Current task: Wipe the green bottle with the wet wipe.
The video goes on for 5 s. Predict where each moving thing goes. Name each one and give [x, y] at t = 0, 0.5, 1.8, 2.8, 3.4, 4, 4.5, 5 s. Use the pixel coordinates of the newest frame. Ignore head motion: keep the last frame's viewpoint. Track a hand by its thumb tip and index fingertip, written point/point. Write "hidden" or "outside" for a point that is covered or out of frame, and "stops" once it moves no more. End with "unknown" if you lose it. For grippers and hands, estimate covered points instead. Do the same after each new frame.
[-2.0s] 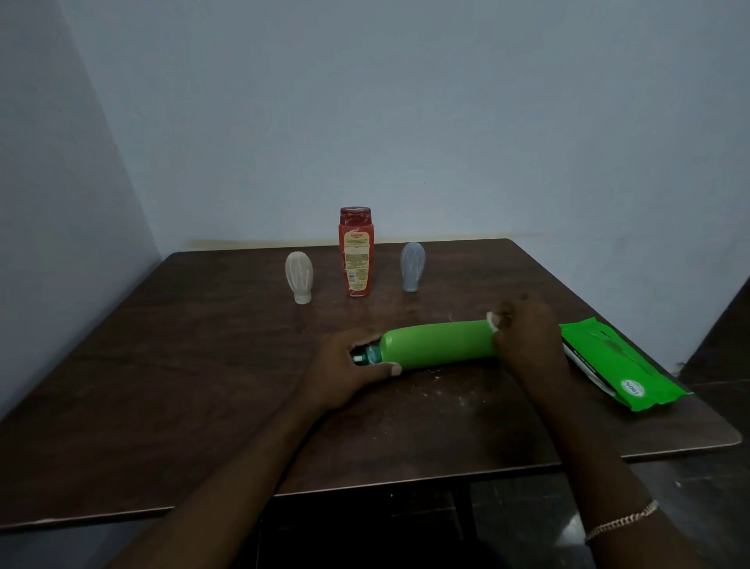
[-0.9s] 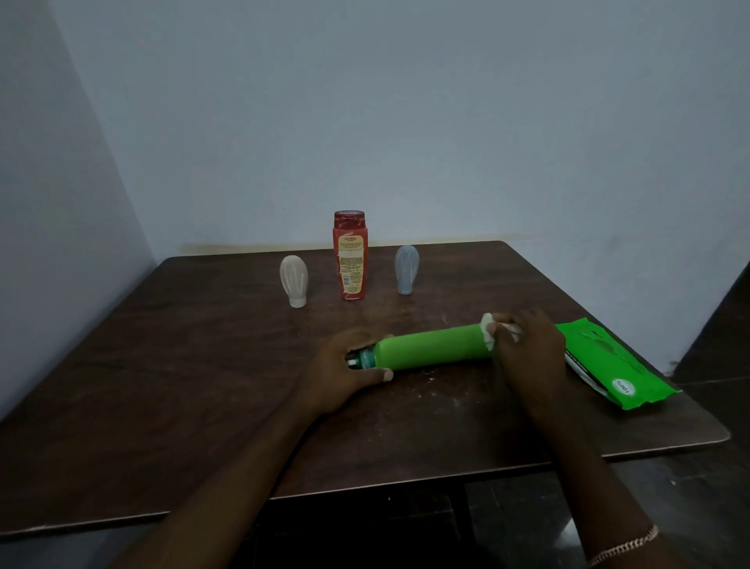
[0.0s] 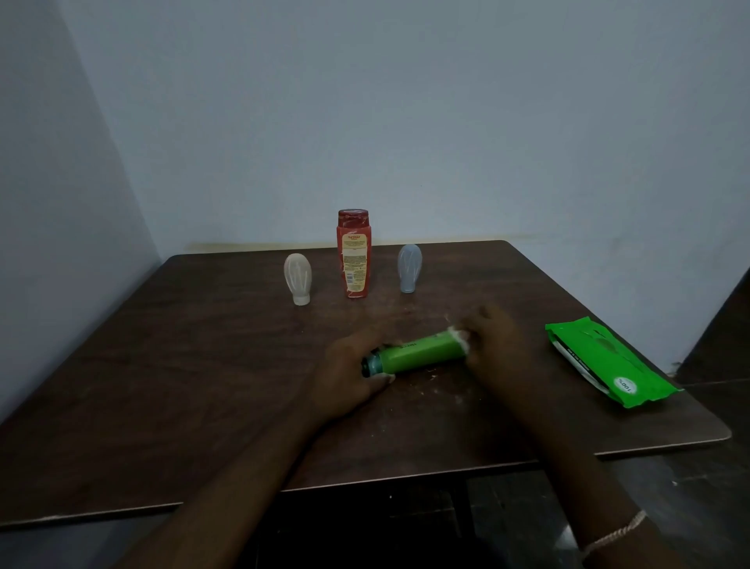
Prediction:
green pump bottle: [431, 350] [429, 339] [368, 276] [387, 344] [387, 344] [386, 337] [372, 325] [373, 324]
white wet wipe: [459, 339] [479, 326] [405, 367] [436, 327] [438, 337] [454, 318] [433, 335] [435, 327]
left hand: [394, 377]/[396, 339] [395, 366]/[387, 324] [415, 286]/[352, 273] [394, 377]/[387, 307] [393, 377]/[387, 307] [394, 363]/[386, 292] [385, 360]/[367, 288] [387, 360]/[365, 287]
right hand: [466, 345]/[456, 328] [485, 324]/[483, 319] [401, 364]/[396, 366] [446, 341]/[444, 329] [451, 355]/[445, 341] [469, 328]/[446, 325] [438, 344]/[427, 327] [439, 334]/[428, 319]

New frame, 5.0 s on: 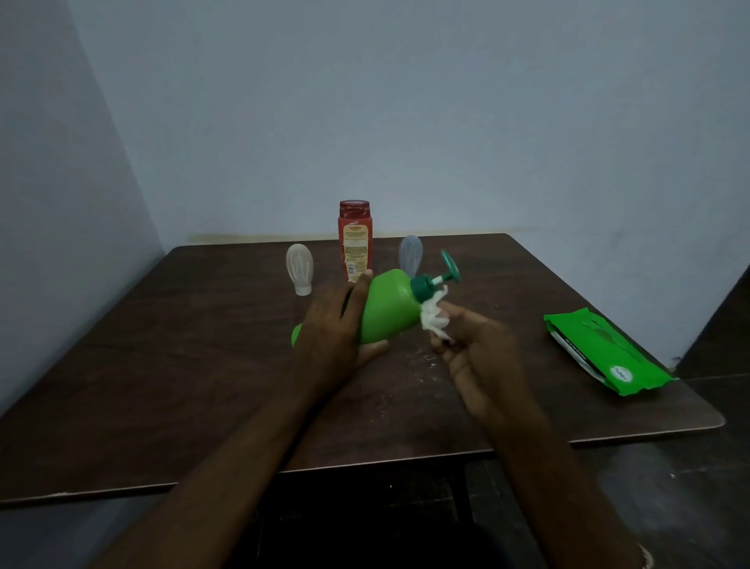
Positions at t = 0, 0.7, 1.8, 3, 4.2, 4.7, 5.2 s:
green pump bottle: [373, 312] [364, 310] [361, 312] [308, 296] [322, 304] stops
white wet wipe: [434, 314] [425, 323] [425, 289] [388, 303] [376, 322] [378, 304] [380, 303]
left hand: [387, 348]/[365, 276] [379, 339]/[358, 277] [382, 337]/[361, 278] [293, 263]/[296, 265] [312, 280]/[319, 287] [317, 282]/[321, 287] [319, 283]/[321, 289]
right hand: [437, 321]/[427, 306] [449, 318]/[435, 310] [435, 299]/[427, 279] [391, 304]/[388, 289] [376, 322]/[375, 311] [381, 307]/[380, 292] [383, 302]/[380, 287]

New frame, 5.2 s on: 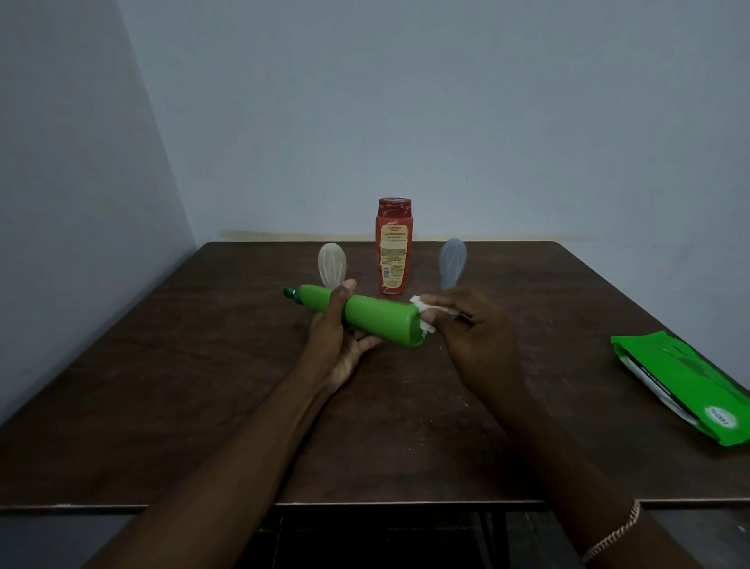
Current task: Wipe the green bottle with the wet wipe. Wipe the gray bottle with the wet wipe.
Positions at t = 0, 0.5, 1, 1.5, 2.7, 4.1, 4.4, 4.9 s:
green pump bottle: [359, 312] [355, 308] [353, 308] [352, 308] [492, 213] [522, 234] stops
white wet wipe: [424, 312] [418, 340] [421, 311] [418, 323] [546, 298] [551, 302] stops
left hand: [355, 286]/[355, 293] [348, 283]/[347, 283] [347, 284]/[348, 287] [347, 283]/[346, 286] [515, 198]/[502, 181] [533, 230]/[526, 205] [534, 231]/[523, 205] [491, 275]/[467, 263]
right hand: [428, 311]/[425, 294] [425, 343]/[424, 333] [424, 313]/[427, 300] [421, 323]/[427, 319] [550, 289]/[551, 301] [558, 302]/[555, 290] stops

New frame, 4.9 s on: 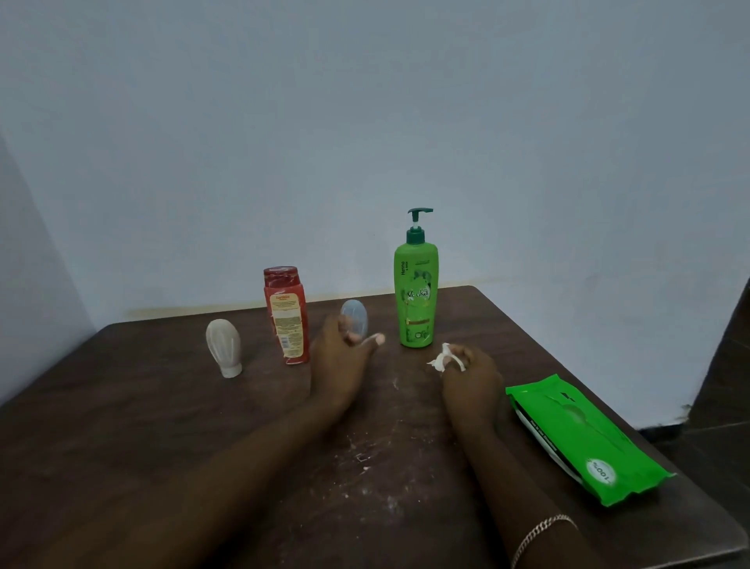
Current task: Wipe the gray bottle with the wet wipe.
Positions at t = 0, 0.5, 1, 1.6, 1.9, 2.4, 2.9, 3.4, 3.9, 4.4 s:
white wet wipe: [445, 359] [440, 359] [434, 361] [376, 384] [354, 395] [344, 405] [318, 415] [330, 407] [346, 399] [357, 395]
small gray bottle: [354, 321] [355, 323] [357, 326] [314, 389] [318, 395] [320, 404] [312, 405] [314, 404] [320, 407] [325, 408]
left hand: [381, 337]/[357, 327] [374, 349]/[344, 332] [371, 352]/[346, 339] [307, 417]/[293, 395] [312, 420]/[300, 402] [314, 419]/[305, 405] [317, 421]/[305, 407] [315, 419]/[307, 411] [315, 426]/[304, 409] [316, 430]/[303, 411]
right hand: [449, 357]/[446, 347] [448, 356]/[446, 343] [440, 363]/[431, 348] [376, 388]/[373, 372] [353, 394]/[354, 380] [340, 399]/[342, 395] [315, 410]/[315, 400] [331, 405]/[329, 395] [344, 396]/[342, 389] [356, 386]/[354, 382]

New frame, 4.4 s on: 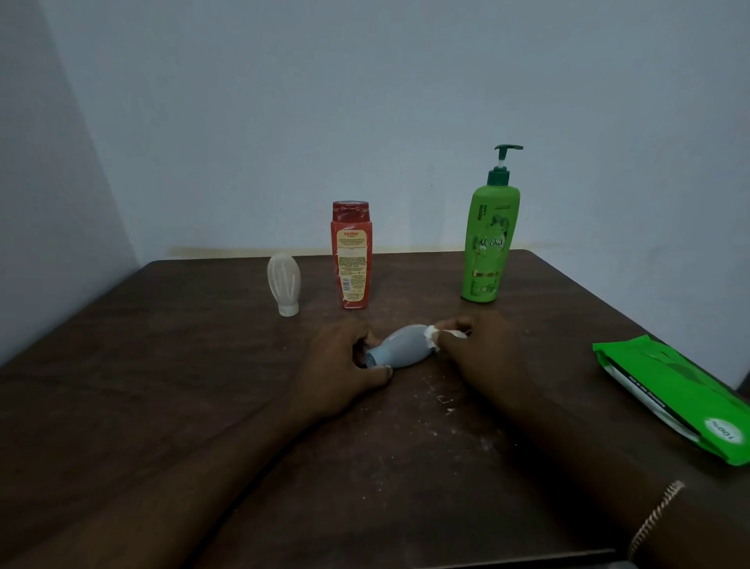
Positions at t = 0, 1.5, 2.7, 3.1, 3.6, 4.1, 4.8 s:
white wet wipe: [436, 337] [426, 333] [446, 340] [407, 340] [446, 339] [438, 338] [429, 346]
left hand: [391, 370]/[377, 349] [395, 373]/[387, 350] [394, 373]/[388, 348] [396, 374]/[389, 349] [404, 367]/[396, 342] [396, 363]/[376, 344] [396, 362]/[378, 339]
right hand: [436, 327]/[432, 324] [429, 327]/[425, 323] [452, 330]/[438, 327] [416, 342]/[408, 332] [447, 332]/[439, 329] [437, 329]/[435, 319] [429, 337]/[423, 337]

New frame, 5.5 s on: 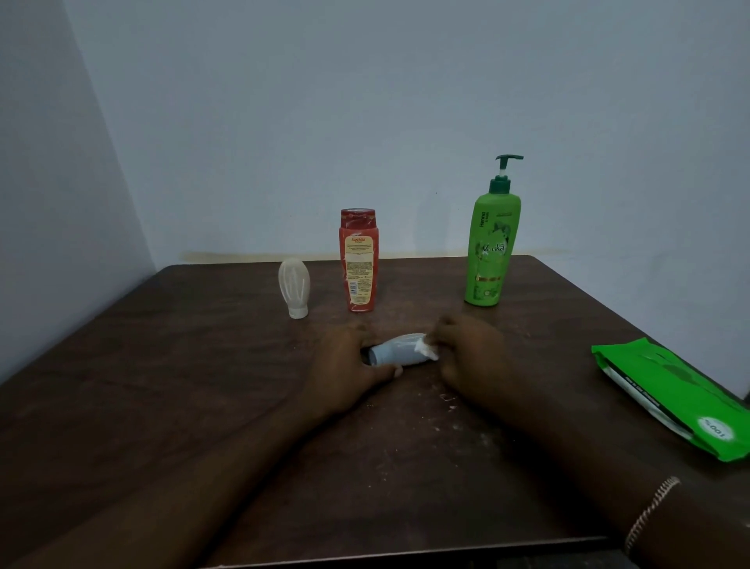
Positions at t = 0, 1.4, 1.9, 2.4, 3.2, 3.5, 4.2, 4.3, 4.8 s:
white wet wipe: [425, 348] [435, 337] [444, 342] [442, 333] [425, 334] [419, 338] [444, 319] [443, 319] [400, 346]
small gray bottle: [401, 351] [409, 348] [412, 346] [414, 348] [406, 346] [400, 348] [400, 320] [399, 317] [403, 309]
left hand: [401, 365]/[387, 343] [402, 364]/[396, 334] [401, 370]/[398, 339] [399, 370]/[398, 346] [402, 361]/[392, 336] [406, 364]/[394, 340] [388, 337]/[374, 310] [386, 335]/[372, 310] [390, 333]/[383, 324]
right hand: [438, 353]/[424, 341] [434, 327]/[428, 331] [450, 330]/[442, 333] [447, 321]/[443, 319] [424, 327]/[421, 316] [411, 331]/[411, 329] [446, 312]/[436, 303] [443, 313]/[434, 305] [401, 343]/[394, 336]

